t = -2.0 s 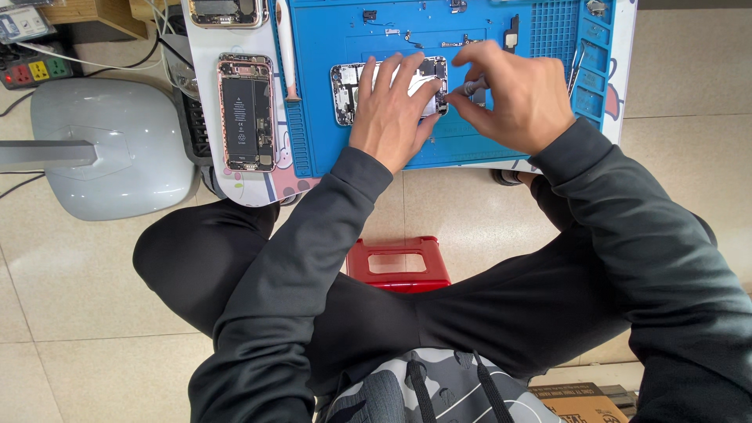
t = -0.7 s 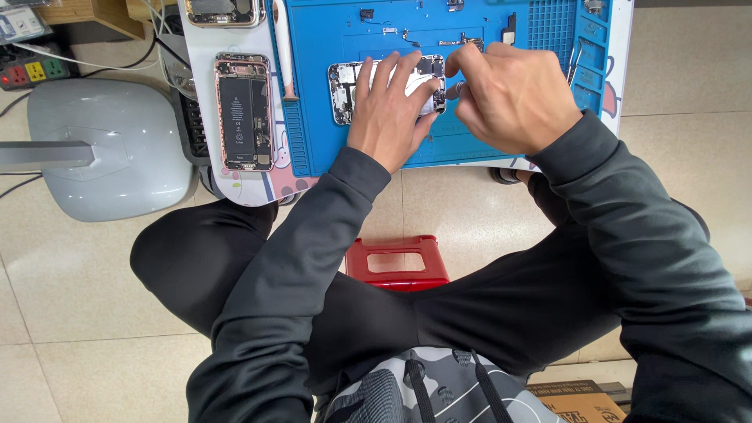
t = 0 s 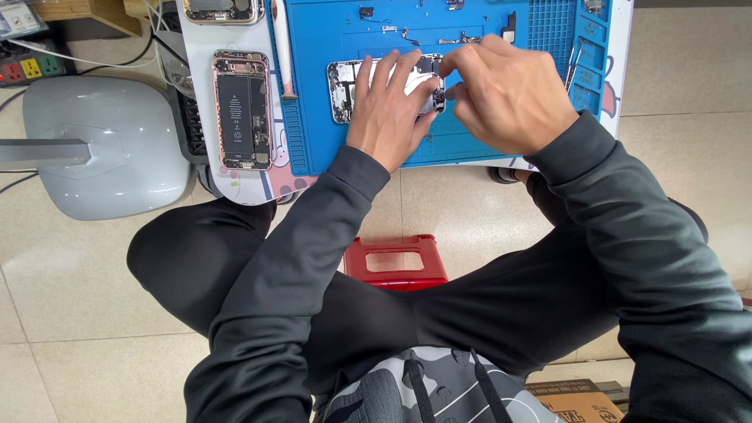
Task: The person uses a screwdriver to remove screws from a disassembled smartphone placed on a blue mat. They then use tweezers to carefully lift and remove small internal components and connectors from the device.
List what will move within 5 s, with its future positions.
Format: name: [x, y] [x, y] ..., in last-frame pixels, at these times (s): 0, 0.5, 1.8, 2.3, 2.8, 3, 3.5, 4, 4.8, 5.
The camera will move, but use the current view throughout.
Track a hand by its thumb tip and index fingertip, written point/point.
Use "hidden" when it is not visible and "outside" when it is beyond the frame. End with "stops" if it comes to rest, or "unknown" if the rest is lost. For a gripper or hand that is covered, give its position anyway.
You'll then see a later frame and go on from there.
curved metal tweezers: [572, 68] [572, 68] [572, 68] [572, 68] [572, 68] [572, 68] [611, 103] [523, 89] [490, 88] [491, 89]

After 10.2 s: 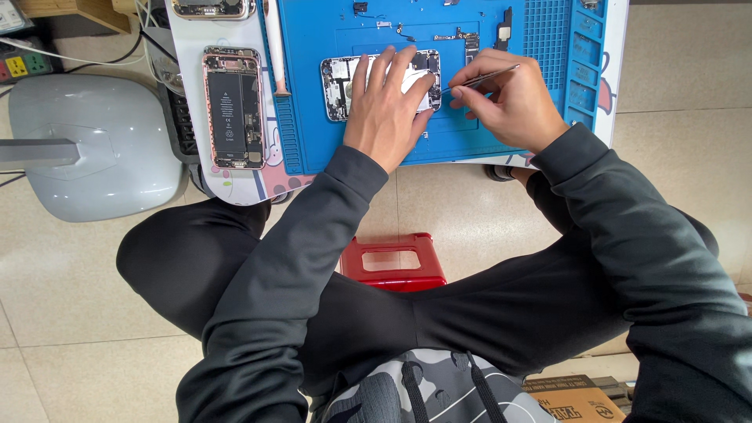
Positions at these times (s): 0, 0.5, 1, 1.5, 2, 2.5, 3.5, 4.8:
curved metal tweezers: [483, 79] [482, 80] [483, 78] [485, 74] [482, 77] [483, 74] [493, 63] [497, 114]
left hand: [430, 108]/[430, 78] [429, 108]/[430, 79] [429, 108]/[429, 78] [429, 107]/[429, 79] [429, 107]/[430, 78] [430, 108]/[430, 78] [434, 95]/[435, 86] [419, 106]/[418, 95]
right hand: [454, 88]/[453, 89] [454, 90]/[451, 87] [455, 88]/[451, 88] [455, 85]/[453, 86] [454, 87]/[452, 86] [455, 84]/[451, 86] [459, 75]/[455, 75] [440, 113]/[445, 104]

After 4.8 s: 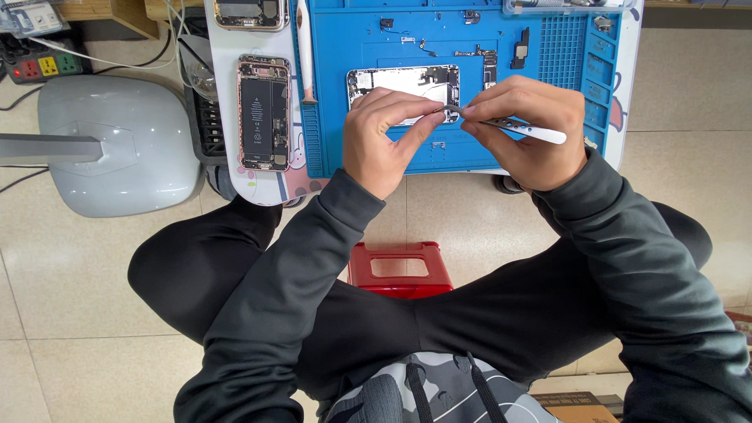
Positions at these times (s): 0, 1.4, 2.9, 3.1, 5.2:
curved metal tweezers: [517, 127] [433, 123] [493, 79] [489, 77] [566, 35]
left hand: [442, 117]/[441, 107] [383, 112]/[393, 113] [389, 115]/[391, 126] [390, 116]/[391, 125] unknown
right hand: [462, 125]/[468, 116] [404, 138]/[405, 133] [465, 90]/[473, 84] [462, 88]/[471, 86] [530, 39]/[532, 44]

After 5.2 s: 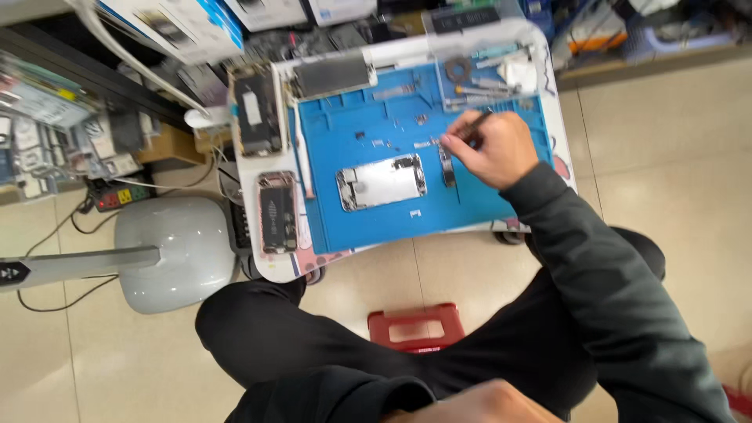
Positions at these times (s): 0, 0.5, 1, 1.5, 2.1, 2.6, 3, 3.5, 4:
curved metal tweezers: [470, 128] [465, 139] [432, 154] [430, 161] [428, 162] [410, 171] [415, 182] [414, 196] [411, 197]
small phone connector piece: hidden hidden hidden hidden [409, 175] [381, 199] [376, 191] [385, 195] [384, 199]
right hand: [446, 134]/[449, 137] [446, 143]/[447, 146] [420, 163]/[424, 167] [418, 169]/[423, 171] [415, 171]/[420, 174] [384, 179]/[387, 186] [392, 184]/[392, 184] [394, 193]/[390, 198] [393, 195]/[391, 198]

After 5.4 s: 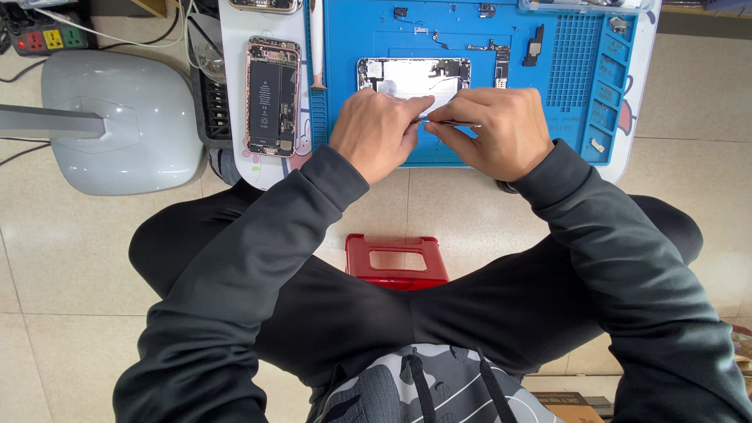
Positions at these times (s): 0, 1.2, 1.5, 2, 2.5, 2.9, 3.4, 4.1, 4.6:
curved metal tweezers: [456, 123] [456, 128] [453, 126] [455, 115] [428, 127] [426, 127] [488, 91] [610, 50] [589, 79]
left hand: [412, 121]/[428, 102] [412, 123]/[423, 116] [412, 122]/[425, 116] [397, 113]/[407, 102] [383, 111]/[387, 112] [379, 108]/[384, 116] [393, 112]/[392, 111] [422, 119]/[407, 120] [414, 103]/[409, 116]
right hand: [437, 116]/[438, 119] [429, 130]/[433, 120] [429, 128]/[434, 117] [430, 120]/[435, 113] [406, 133]/[413, 129] [403, 134]/[411, 129] [452, 100]/[457, 97] [610, 52]/[628, 22] [585, 62]/[591, 41]

